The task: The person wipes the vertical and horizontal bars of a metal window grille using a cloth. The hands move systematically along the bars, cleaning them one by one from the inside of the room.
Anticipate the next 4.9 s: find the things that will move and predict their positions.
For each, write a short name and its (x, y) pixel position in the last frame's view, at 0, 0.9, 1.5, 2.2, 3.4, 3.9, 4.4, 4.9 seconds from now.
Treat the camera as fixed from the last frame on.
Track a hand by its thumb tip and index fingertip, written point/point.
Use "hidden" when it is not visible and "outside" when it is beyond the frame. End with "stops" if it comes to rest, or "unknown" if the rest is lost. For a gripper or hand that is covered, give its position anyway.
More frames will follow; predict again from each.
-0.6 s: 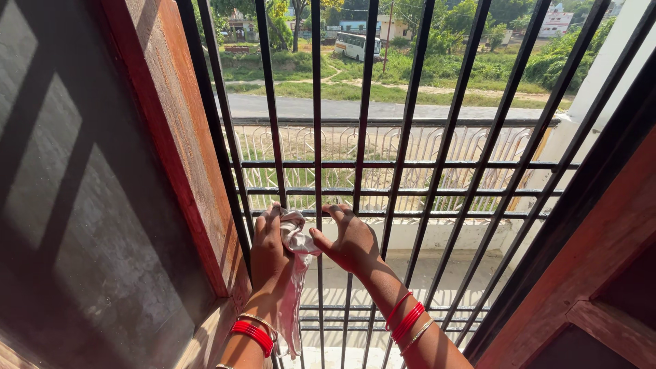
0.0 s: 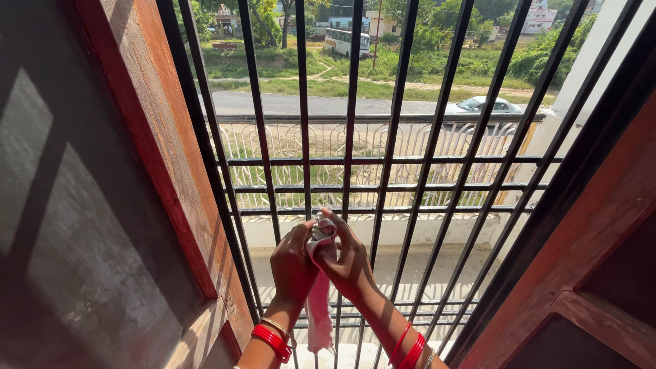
pink and white cloth: (320, 282) (366, 275) (378, 283) (375, 280) (389, 283) (382, 285) (388, 285) (391, 285)
left hand: (327, 238)/(313, 224) (345, 228)/(347, 205) (346, 224)/(348, 213) (344, 226)/(348, 211) (345, 226)/(347, 209) (346, 225)/(347, 209) (346, 224)/(346, 211) (344, 224)/(344, 213)
right hand: (314, 246)/(325, 208) (357, 215)/(360, 197) (386, 209)/(391, 200) (388, 217)/(391, 205) (390, 221)/(386, 209) (385, 219)/(384, 207) (383, 212)/(384, 199) (388, 224)/(386, 210)

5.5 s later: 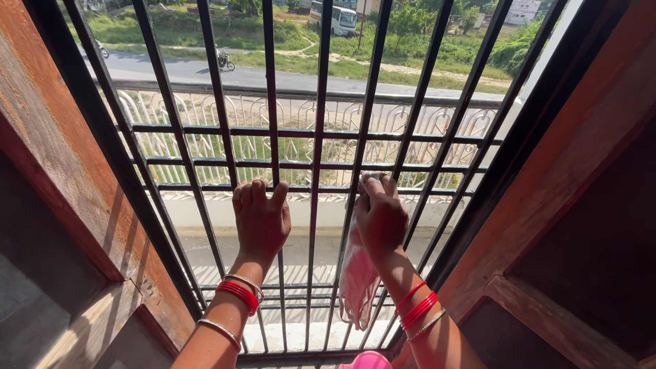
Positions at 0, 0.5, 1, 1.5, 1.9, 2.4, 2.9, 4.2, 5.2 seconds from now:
pink and white cloth: (358, 262) (360, 268) (357, 256) (348, 251) (368, 260) (356, 255) (348, 256) (376, 272) (386, 252)
left hand: (282, 200)/(282, 187) (282, 202)/(283, 189) (288, 200)/(288, 185) (290, 202)/(289, 186) (292, 201)/(290, 185) (287, 200)/(285, 187) (292, 205)/(287, 178) stops
right hand: (366, 192)/(367, 179) (363, 190)/(366, 176) (364, 189)/(369, 174) (368, 193)/(365, 172) (373, 189)/(374, 173) (366, 192)/(366, 176) (360, 195)/(362, 180) (367, 194)/(368, 183) (402, 196)/(406, 179)

